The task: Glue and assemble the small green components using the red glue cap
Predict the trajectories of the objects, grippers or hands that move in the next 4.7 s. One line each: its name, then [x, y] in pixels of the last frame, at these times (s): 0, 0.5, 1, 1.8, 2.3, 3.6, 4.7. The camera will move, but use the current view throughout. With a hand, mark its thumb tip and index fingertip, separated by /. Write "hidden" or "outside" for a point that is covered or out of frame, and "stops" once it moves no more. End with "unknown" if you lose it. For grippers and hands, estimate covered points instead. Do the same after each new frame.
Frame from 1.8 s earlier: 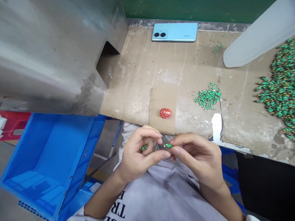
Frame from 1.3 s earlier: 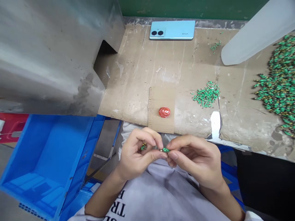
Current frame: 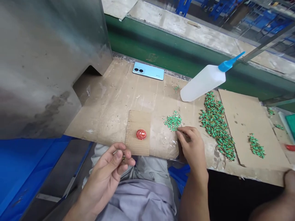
white glue bottle with blue nozzle: [205, 83] [205, 83] [205, 83] [205, 83] [205, 83] [185, 140] [176, 141]
small bunch of green and brass components: [124, 158] [133, 162] [128, 166] [125, 162] [124, 158] [117, 160] [117, 158]
tiny green pin piece: hidden [175, 138] [142, 164] [141, 158] [140, 154] hidden hidden
left hand: [117, 151]/[115, 148] [126, 155]/[130, 159] [142, 171]/[131, 171] [129, 159]/[131, 162] [130, 153]/[132, 157] [112, 156]/[113, 159] [111, 156]/[113, 158]
right hand: [168, 130]/[167, 131] [164, 140]/[163, 141] [140, 166]/[130, 169] [136, 158]/[131, 163] [135, 154]/[133, 157] [183, 141]/[182, 118] [176, 148]/[167, 132]

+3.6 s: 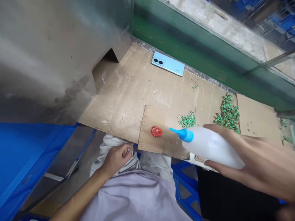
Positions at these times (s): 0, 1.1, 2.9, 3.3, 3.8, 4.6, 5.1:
white glue bottle with blue nozzle: [210, 145] [198, 145] [197, 146] [210, 143] [218, 126] [235, 90] [235, 90]
small bunch of green and brass components: [125, 153] [125, 151] [124, 151] [124, 151] [123, 151] [145, 166] [149, 173]
left hand: [120, 149]/[121, 152] [120, 148]/[121, 150] [120, 148]/[121, 150] [120, 148]/[120, 151] [120, 147]/[121, 149] [152, 160]/[152, 164] [160, 167]/[158, 166]
right hand: [204, 146]/[204, 121] [193, 151]/[185, 134] [194, 152]/[185, 135] [200, 155]/[192, 129] unknown

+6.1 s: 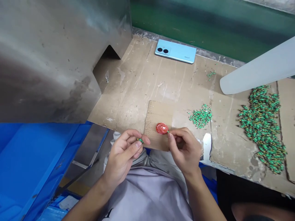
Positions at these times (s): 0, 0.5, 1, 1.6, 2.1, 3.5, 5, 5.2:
green and brass component: [140, 141] [140, 142] [144, 148] [131, 140] [134, 143] [154, 157] [158, 170] [158, 171]
small bunch of green and brass components: hidden hidden hidden [118, 146] [121, 147] hidden [140, 163] [139, 163]
tiny green pin piece: [168, 131] [167, 132] [169, 130] [149, 143] [152, 144] [164, 158] hidden hidden
left hand: [133, 140]/[131, 138] [134, 142]/[131, 140] [137, 145]/[134, 143] [122, 139]/[121, 138] [125, 142]/[125, 140] [147, 158]/[145, 152] [153, 170]/[151, 166] [152, 170]/[150, 167]
right hand: [160, 134]/[158, 136] [160, 133]/[158, 136] [161, 133]/[161, 136] [142, 144]/[140, 149] [145, 144]/[143, 150] [154, 157]/[155, 163] [147, 164]/[151, 170] [146, 165]/[150, 170]

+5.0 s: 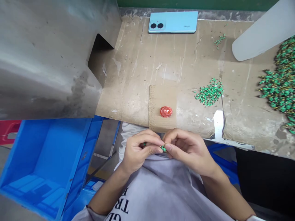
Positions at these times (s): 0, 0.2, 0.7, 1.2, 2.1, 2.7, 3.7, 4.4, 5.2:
green and brass component: [164, 149] [164, 149] [162, 149] [160, 147] [160, 155] [167, 153] hidden hidden hidden
small bunch of green and brass components: [145, 144] [144, 145] [147, 143] hidden hidden [148, 148] hidden [151, 136] [159, 143]
tiny green pin piece: hidden hidden hidden hidden hidden hidden hidden [207, 105] [180, 141]
left hand: [158, 149]/[156, 146] [157, 150]/[155, 147] [152, 148]/[152, 145] [150, 146]/[149, 146] [156, 157]/[139, 154] [166, 163]/[152, 149] [140, 140]/[142, 149] [148, 138]/[148, 138] [169, 142]/[170, 144]
right hand: [152, 144]/[156, 150] [152, 145]/[155, 150] [155, 148]/[155, 152] [150, 152]/[151, 149] [152, 159]/[154, 160] [162, 157]/[158, 162] [273, 102]/[292, 99] [196, 106]/[192, 108] [171, 142]/[168, 144]

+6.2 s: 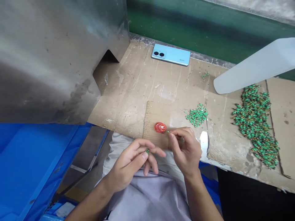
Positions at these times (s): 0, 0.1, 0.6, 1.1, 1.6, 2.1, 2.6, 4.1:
small bunch of green and brass components: [147, 150] [147, 152] [141, 153] [140, 151] [140, 151] [151, 156] [155, 163] [160, 172]
tiny green pin piece: [168, 131] [166, 130] [167, 131] [166, 131] [167, 130] [162, 161] [165, 163] [161, 168]
left hand: [138, 152]/[143, 150] [136, 153]/[141, 148] [134, 156]/[134, 152] [134, 154]/[134, 152] [134, 152]/[134, 151] [144, 162]/[143, 156] [150, 166]/[149, 161] [151, 171]/[153, 168]
right hand: [161, 133]/[160, 136] [160, 131]/[158, 135] [159, 131]/[157, 134] [159, 131]/[157, 134] [159, 131]/[158, 134] [153, 163]/[153, 165] [158, 163]/[157, 166] [150, 168]/[151, 173]

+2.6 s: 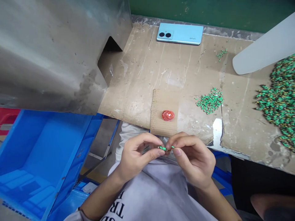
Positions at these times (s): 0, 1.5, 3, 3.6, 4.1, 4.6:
small bunch of green and brass components: [162, 148] [167, 156] [170, 156] [172, 159] stops
tiny green pin piece: [173, 147] [168, 152] [191, 134] [191, 132] [190, 132] [188, 140]
left hand: [157, 151]/[156, 146] [158, 155]/[160, 152] [160, 158]/[159, 157] [162, 163]/[158, 155] [161, 164]/[164, 165] [158, 161]/[159, 160]
right hand: [165, 147]/[164, 150] [157, 152]/[159, 157] [183, 134]/[182, 136] [182, 132]/[182, 133] [182, 131]/[181, 133] [180, 136]/[177, 142]

